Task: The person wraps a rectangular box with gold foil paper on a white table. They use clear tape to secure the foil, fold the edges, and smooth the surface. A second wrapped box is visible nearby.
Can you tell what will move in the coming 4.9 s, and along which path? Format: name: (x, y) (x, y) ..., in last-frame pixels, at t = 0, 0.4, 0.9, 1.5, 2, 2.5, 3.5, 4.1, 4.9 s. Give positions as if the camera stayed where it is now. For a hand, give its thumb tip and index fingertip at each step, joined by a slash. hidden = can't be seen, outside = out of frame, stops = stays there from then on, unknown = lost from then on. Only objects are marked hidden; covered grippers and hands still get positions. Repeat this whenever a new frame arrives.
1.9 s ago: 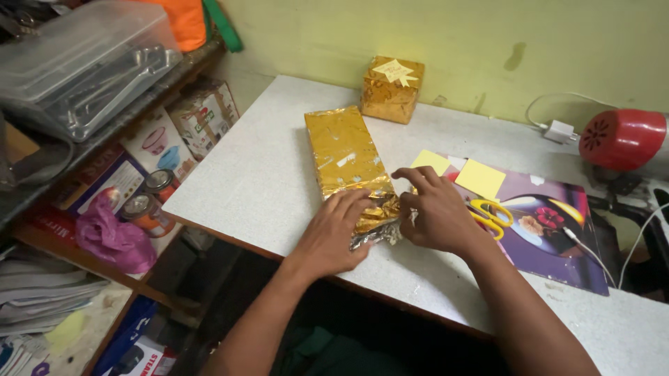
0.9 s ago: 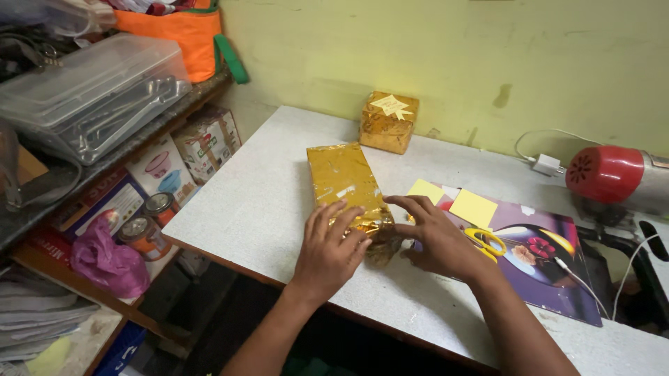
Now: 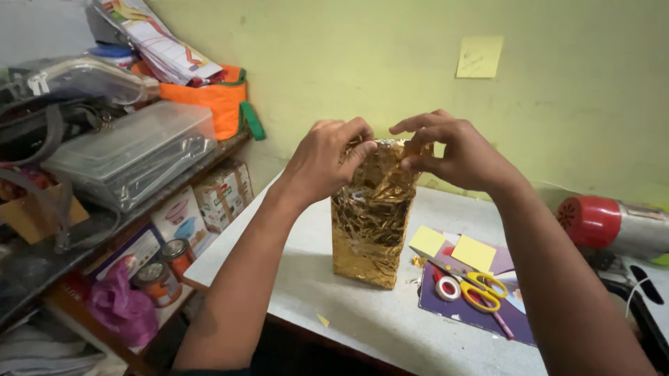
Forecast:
left hand: (377, 143)/(367, 139) (386, 139)/(379, 132) (382, 154)/(362, 107) (364, 211)/(362, 152) (375, 221)/(340, 132) (395, 214)/(318, 136) (393, 193)/(317, 128) (392, 190)/(330, 123) (391, 189)/(331, 123)
right hand: (403, 166)/(407, 159) (402, 167)/(407, 157) (403, 159)/(409, 152) (396, 160)/(388, 144) (396, 160)/(389, 145) (396, 162)/(397, 153) (398, 162)/(386, 128) (422, 192)/(423, 189) (408, 209)/(403, 193)

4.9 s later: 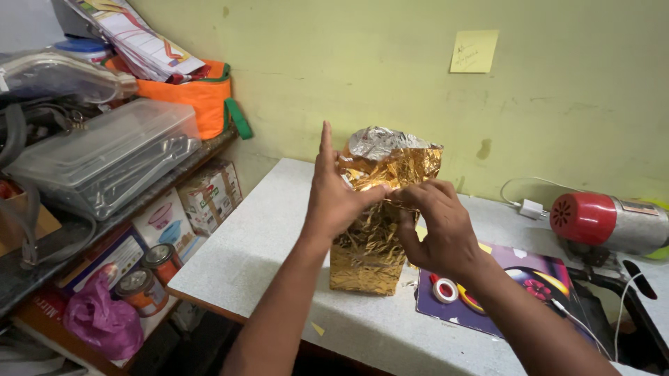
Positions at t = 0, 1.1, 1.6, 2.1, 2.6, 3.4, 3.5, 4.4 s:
left hand: (386, 189)/(321, 121) (357, 150)/(352, 169) (362, 173)/(345, 149) (372, 201)/(384, 176) (394, 213)/(387, 189) (399, 216)/(388, 192) stops
right hand: (404, 211)/(399, 195) (400, 198)/(396, 189) (396, 200)/(393, 190) (400, 198)/(397, 188) (422, 182)/(419, 159) (399, 180)/(410, 173) (400, 168)/(411, 173) (426, 158)/(430, 122)

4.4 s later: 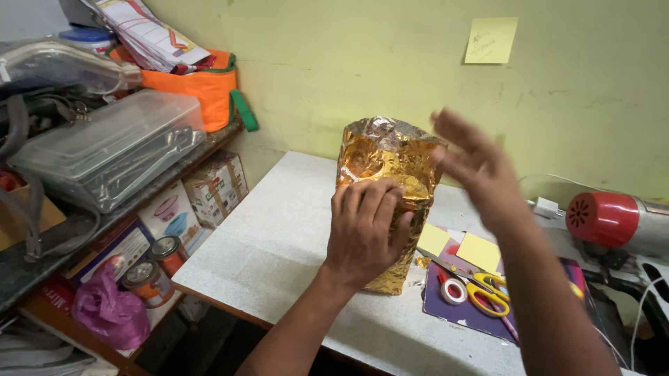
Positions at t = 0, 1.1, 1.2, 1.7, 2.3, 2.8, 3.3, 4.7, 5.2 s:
left hand: (411, 214)/(398, 191) (411, 215)/(406, 185) (410, 216)/(404, 188) (412, 220)/(401, 187) (401, 187)/(401, 173) (397, 188)/(405, 171) (395, 193)/(397, 187) (359, 163)/(356, 152) (366, 157)/(372, 146)
right hand: (438, 154)/(443, 116) (406, 151)/(412, 148) (404, 153)/(410, 148) (390, 162)/(374, 145) (401, 151)/(393, 140) (388, 152)/(378, 136) (384, 139)/(384, 132) (417, 190)/(389, 179) (407, 198)/(388, 177)

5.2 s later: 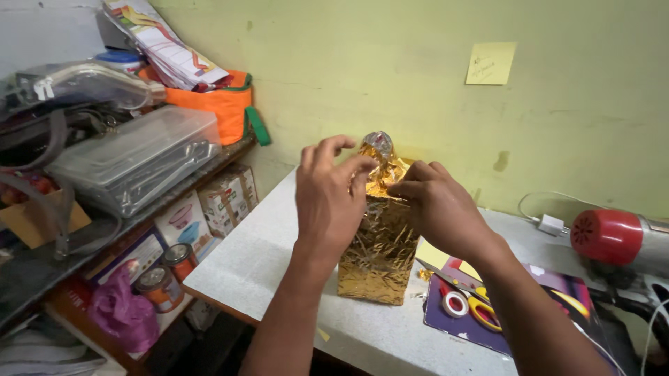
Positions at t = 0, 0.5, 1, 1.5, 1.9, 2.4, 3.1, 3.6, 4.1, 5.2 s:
left hand: (369, 170)/(375, 160) (362, 151)/(360, 143) (388, 158)/(378, 155) (366, 189)/(338, 172) (363, 181)/(358, 174) (375, 183)/(376, 175) (386, 186)/(381, 185) (402, 206)/(385, 187) (403, 209)/(387, 188) (405, 211)/(389, 183)
right hand: (409, 211)/(390, 190) (407, 207)/(388, 188) (406, 206)/(389, 187) (414, 203)/(389, 187) (413, 204)/(388, 187) (413, 209)/(386, 186) (416, 202)/(389, 189) (417, 191)/(402, 185) (394, 150)/(391, 133) (392, 174)/(391, 153)

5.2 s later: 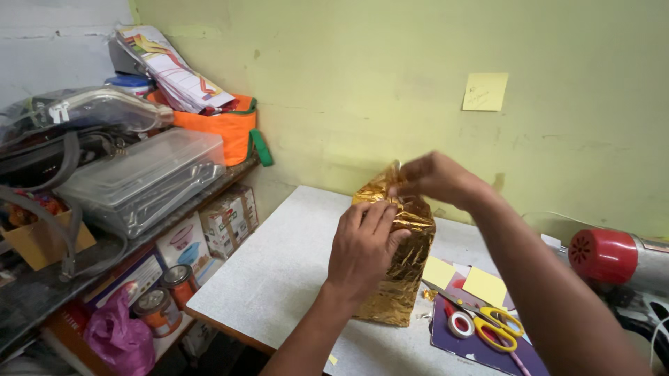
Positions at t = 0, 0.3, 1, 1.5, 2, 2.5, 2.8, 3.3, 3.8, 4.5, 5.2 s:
right hand: (395, 195)/(393, 175) (398, 170)/(397, 143) (382, 156)/(381, 141) (387, 190)/(380, 184) (399, 192)/(380, 184) (389, 181)/(376, 185) (386, 194)/(386, 181) (392, 201)/(388, 192) (393, 213)/(388, 203) (396, 214)/(392, 203) (424, 208)/(409, 202)

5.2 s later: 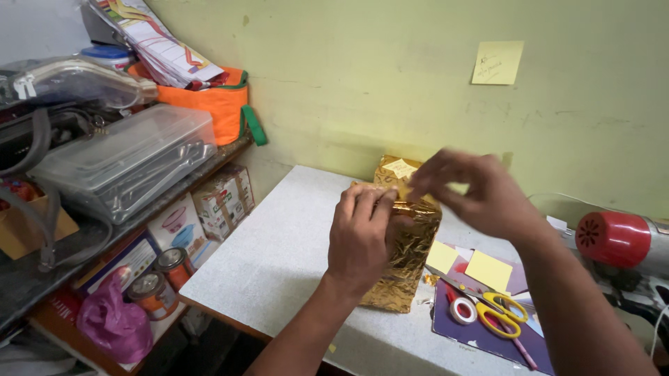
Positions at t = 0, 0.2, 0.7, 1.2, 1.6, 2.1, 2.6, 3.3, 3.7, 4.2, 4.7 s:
rectangular box wrapped in gold foil: (394, 245) (395, 246) (394, 246) (399, 249) (356, 237) (336, 231) (332, 246) (324, 247) (326, 248) (327, 248) (369, 248)
left hand: (406, 216)/(392, 183) (407, 222)/(396, 199) (403, 224)/(397, 204) (403, 222)/(398, 204) (352, 240)/(355, 218) (342, 245)/(360, 232) (372, 293)/(378, 281) (368, 292)/(373, 282) (371, 294)/(375, 285) (367, 291)/(376, 281) (370, 266)/(389, 249)
right hand: (427, 190)/(411, 184) (442, 191)/(417, 182) (442, 203)/(416, 193) (418, 235)/(410, 205) (383, 232)/(373, 208) (375, 267)/(395, 222) outside/(376, 343) (409, 313)/(405, 301) (403, 307)/(410, 305) (401, 312)/(406, 307) (433, 306)/(429, 292)

